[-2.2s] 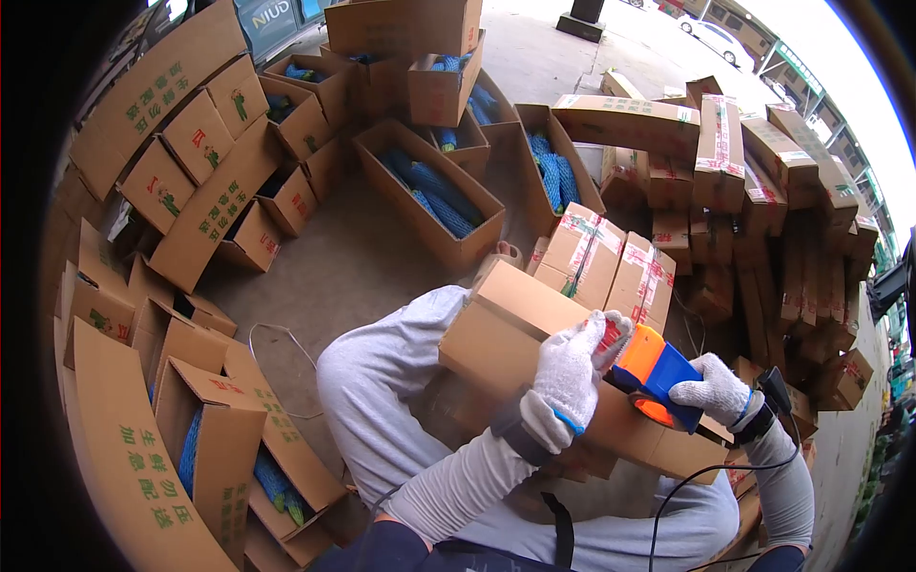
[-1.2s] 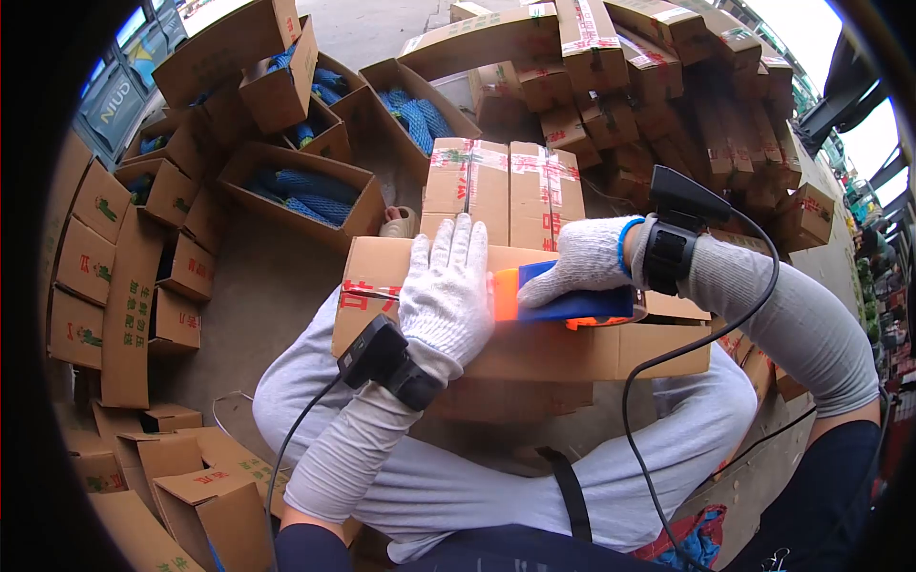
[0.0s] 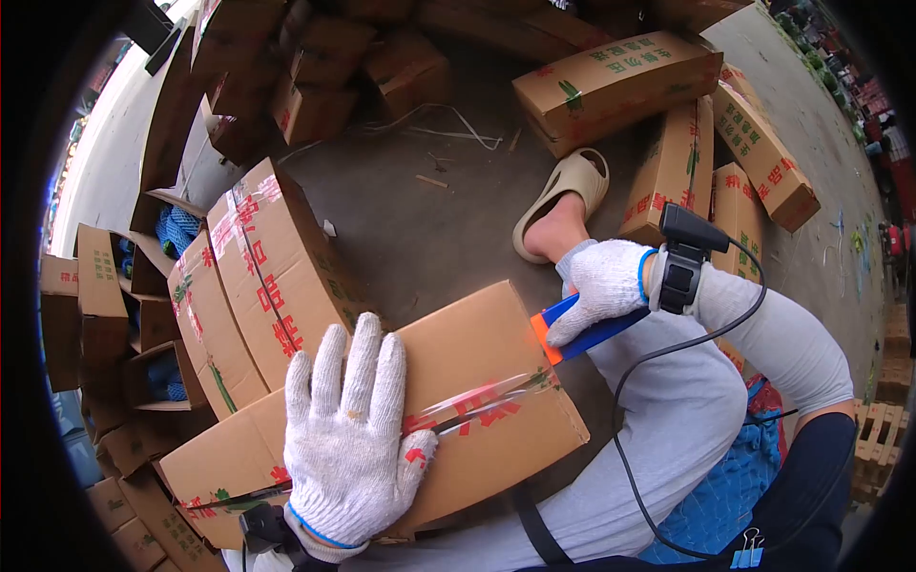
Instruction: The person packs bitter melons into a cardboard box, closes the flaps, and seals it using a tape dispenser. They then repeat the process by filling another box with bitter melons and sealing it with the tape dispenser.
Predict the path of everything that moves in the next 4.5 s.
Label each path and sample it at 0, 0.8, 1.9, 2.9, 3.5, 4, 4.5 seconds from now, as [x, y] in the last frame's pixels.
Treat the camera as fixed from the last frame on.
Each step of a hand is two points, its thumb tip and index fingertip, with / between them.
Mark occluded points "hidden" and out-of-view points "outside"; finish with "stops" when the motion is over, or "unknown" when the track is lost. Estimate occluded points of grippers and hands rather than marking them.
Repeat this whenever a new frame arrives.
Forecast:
orange and blue tape dispenser: [580, 327] [665, 523] [536, 466] [649, 440] [310, 333] [665, 506] [633, 517]
long printed cardboard box: [386, 422] [341, 544] [342, 458] [288, 482] [288, 492] [327, 483] [390, 569]
left hand: [419, 437]/[384, 346] [575, 538]/[643, 466] [447, 311]/[441, 294] [421, 413]/[419, 340] outside [580, 463]/[583, 406] outside/[659, 514]
right hand: [558, 342]/[593, 311] [658, 570]/[655, 506] [502, 408]/[497, 368] [589, 474]/[603, 440] [315, 397]/[351, 361] [649, 532]/[653, 485] [606, 552]/[601, 525]

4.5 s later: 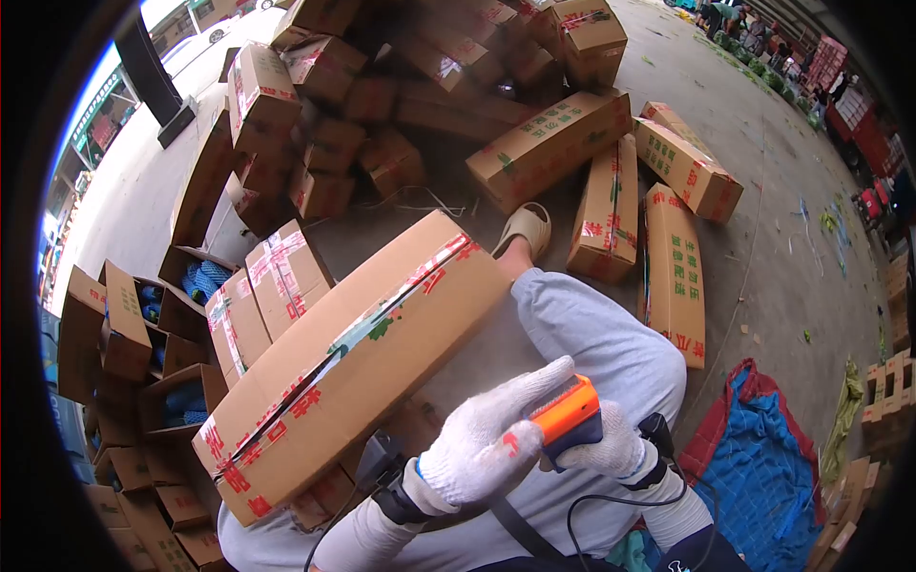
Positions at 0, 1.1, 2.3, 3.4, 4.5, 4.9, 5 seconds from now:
orange and blue tape dispenser: [568, 420] [512, 423] [535, 304] [367, 390] [501, 278] [538, 246] [531, 217]
long printed cardboard box: [355, 365] [370, 367] [384, 357] hidden [633, 143] stops
long printed cardboard box: hidden hidden hidden hidden [159, 362] [251, 372] [213, 382]
left hand: [533, 425]/[556, 369] [426, 264]/[437, 251] [249, 359]/[233, 323] unknown
right hand: [554, 461]/[541, 432] [486, 418]/[479, 405] [508, 299]/[509, 281] [396, 446]/[385, 419] [399, 290]/[387, 302] [525, 262]/[518, 270] [546, 214]/[521, 230]

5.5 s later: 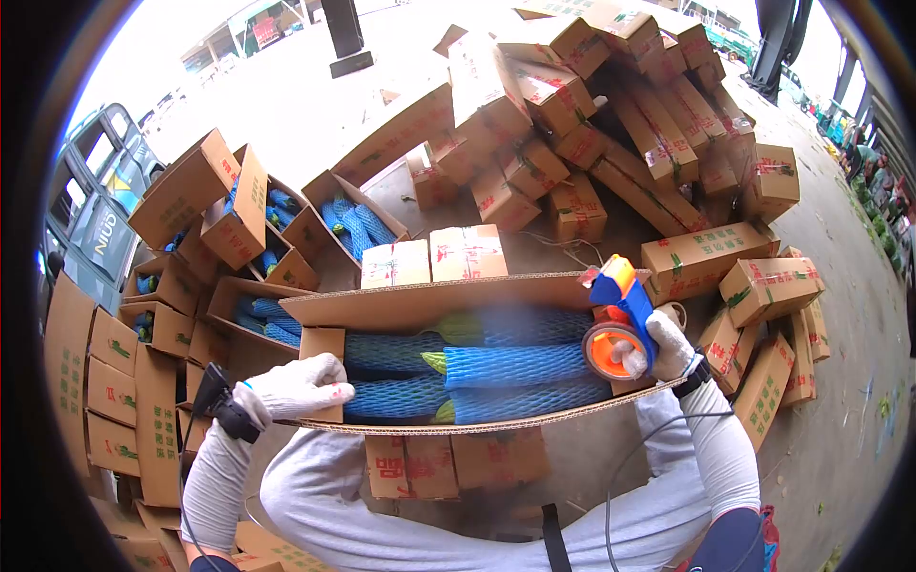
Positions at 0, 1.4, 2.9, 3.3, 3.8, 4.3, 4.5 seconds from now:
orange and blue tape dispenser: [620, 317] [571, 359] [505, 327] [480, 344] [471, 347] [668, 320] [686, 340]
long printed cardboard box: [479, 355] [451, 374] [437, 371] [437, 371] [417, 371] [493, 357] [523, 345]
left hand: [343, 397]/[332, 385] [471, 392]/[463, 349] [274, 337]/[287, 328] [273, 363]/[289, 360] [320, 360]/[304, 329] [420, 348]/[412, 307] [422, 346]/[412, 307]
right hand: [655, 313]/[617, 313] [599, 384]/[560, 345] [520, 343]/[539, 341] [474, 352]/[516, 337] [433, 364]/[495, 335] [648, 330]/[682, 323] [684, 344]/[695, 343]

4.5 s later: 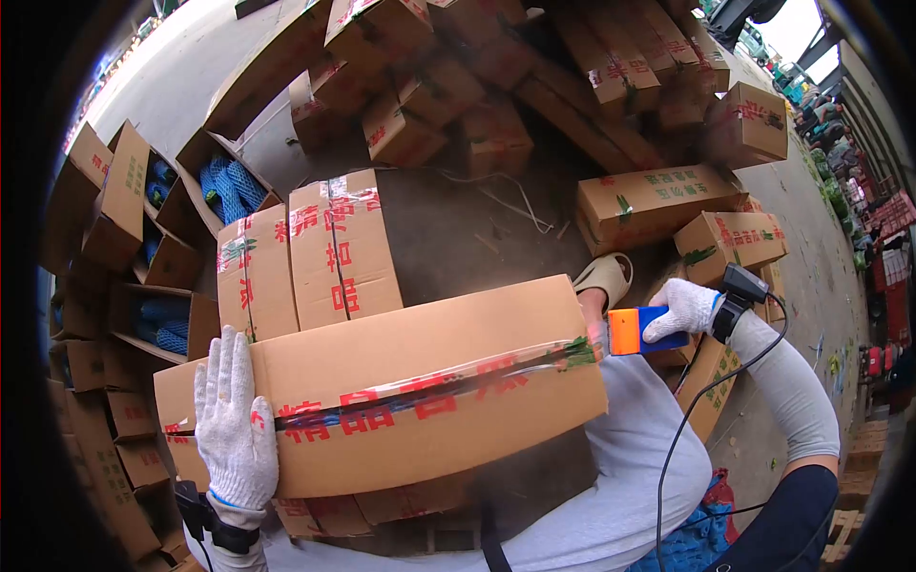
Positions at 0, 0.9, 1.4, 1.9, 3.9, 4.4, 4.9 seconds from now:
orange and blue tape dispenser: [644, 330] [590, 308] [586, 369] [664, 516] [569, 266] [577, 492] [398, 335]
long printed cardboard box: [394, 389] [361, 425] [318, 432] [450, 546] [393, 416] [374, 376] [356, 530]
left hand: [257, 402]/[236, 342] [305, 416]/[279, 352] [293, 417]/[269, 354] [675, 529]/[690, 487] [546, 240]/[568, 253] [210, 350]/[216, 316] outside
right hand: [644, 341]/[656, 331] [565, 316]/[570, 303] [554, 329]/[572, 323] [654, 552]/[650, 514] [563, 274]/[557, 233] [542, 499]/[563, 481] [371, 391]/[413, 357]

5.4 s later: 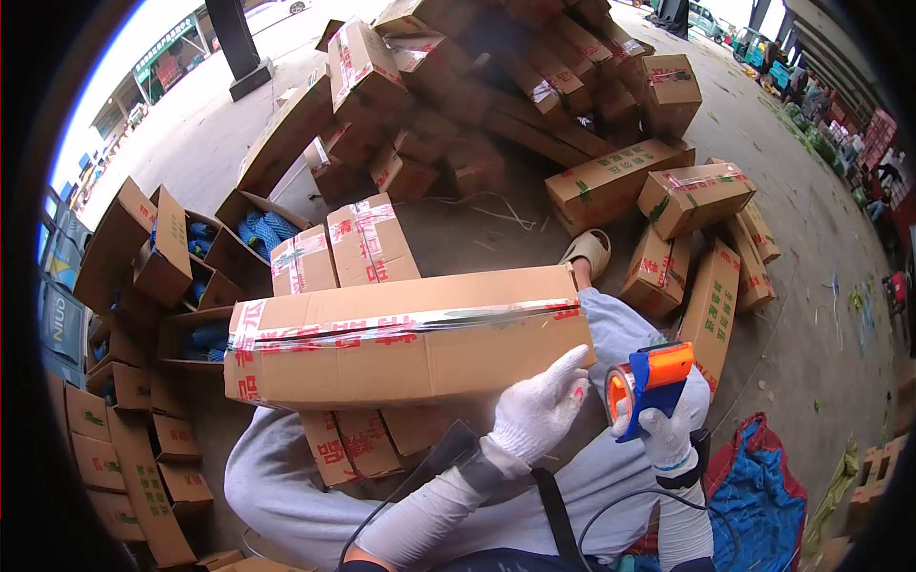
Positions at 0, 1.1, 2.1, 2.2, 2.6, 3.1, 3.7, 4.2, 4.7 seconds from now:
orange and blue tape dispenser: [647, 386] [540, 426] [532, 224] [534, 231] [573, 330] [545, 319] [499, 301] [456, 327] [499, 272]
long printed cardboard box: [408, 340] [436, 340] [422, 365] [419, 361] [435, 342] [673, 196] [746, 292] [785, 369] [785, 369]
long printed cardboard box: hidden hidden hidden hidden hidden hidden hidden outside [143, 388]
left hand: [579, 388]/[580, 349] [504, 254]/[501, 235] [502, 227]/[515, 243] [513, 243]/[521, 246] [275, 298]/[264, 264] [535, 207]/[543, 197] outside outside [278, 440]/[245, 424]
right hand: [643, 414]/[636, 382] [527, 457]/[519, 441] [551, 174]/[511, 186] [562, 190]/[527, 195] [559, 322]/[552, 318] [563, 243]/[557, 236] [420, 330]/[422, 322] [441, 341]/[448, 341] [472, 287]/[470, 291]

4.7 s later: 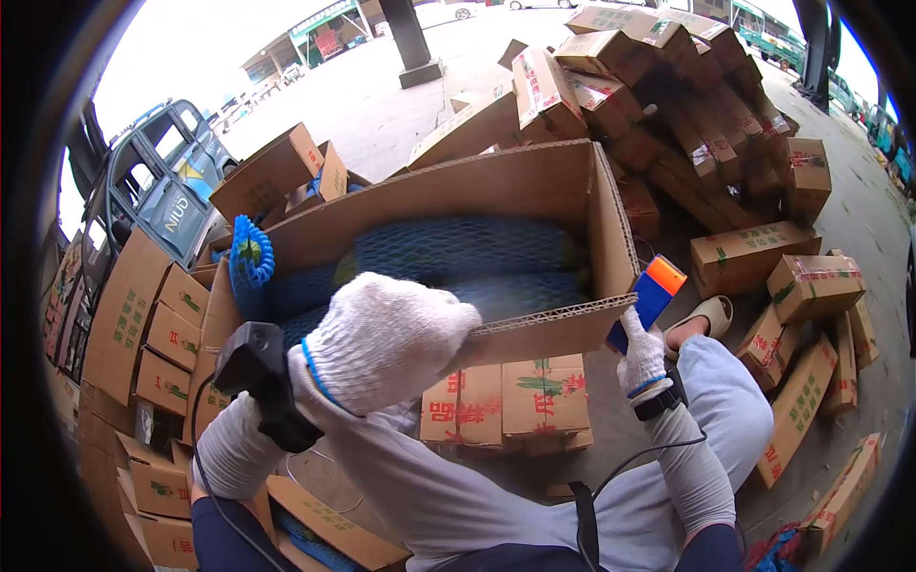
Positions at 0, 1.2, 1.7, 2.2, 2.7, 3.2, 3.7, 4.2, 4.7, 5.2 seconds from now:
orange and blue tape dispenser: [647, 302] [724, 284] [676, 272] [662, 286] [683, 230] [567, 294] [522, 259] [515, 288] [498, 291] [510, 297]
long printed cardboard box: [422, 265] [525, 293] [518, 293] [487, 322] [495, 309] [483, 319] [483, 330] [464, 334] stops
bitter melon in blue foam net: [252, 265] [458, 306] [440, 336] [440, 336] hidden hidden hidden hidden hidden hidden
left hand: [471, 356]/[446, 336] [440, 326]/[458, 283] [358, 324]/[359, 273] [378, 365]/[373, 338] [408, 323]/[392, 312] [484, 286]/[464, 249] [480, 337]/[466, 293] [436, 298]/[478, 281] [445, 286]/[464, 269] [287, 320]/[303, 311]
right hand: [624, 307]/[619, 311] [735, 291]/[716, 289] [703, 273]/[677, 270] [698, 278]/[655, 282] [721, 228]/[687, 245] [581, 320]/[568, 311] [533, 266]/[533, 278] [524, 288]/[531, 296] [505, 294]/[519, 302] [506, 298]/[538, 294]

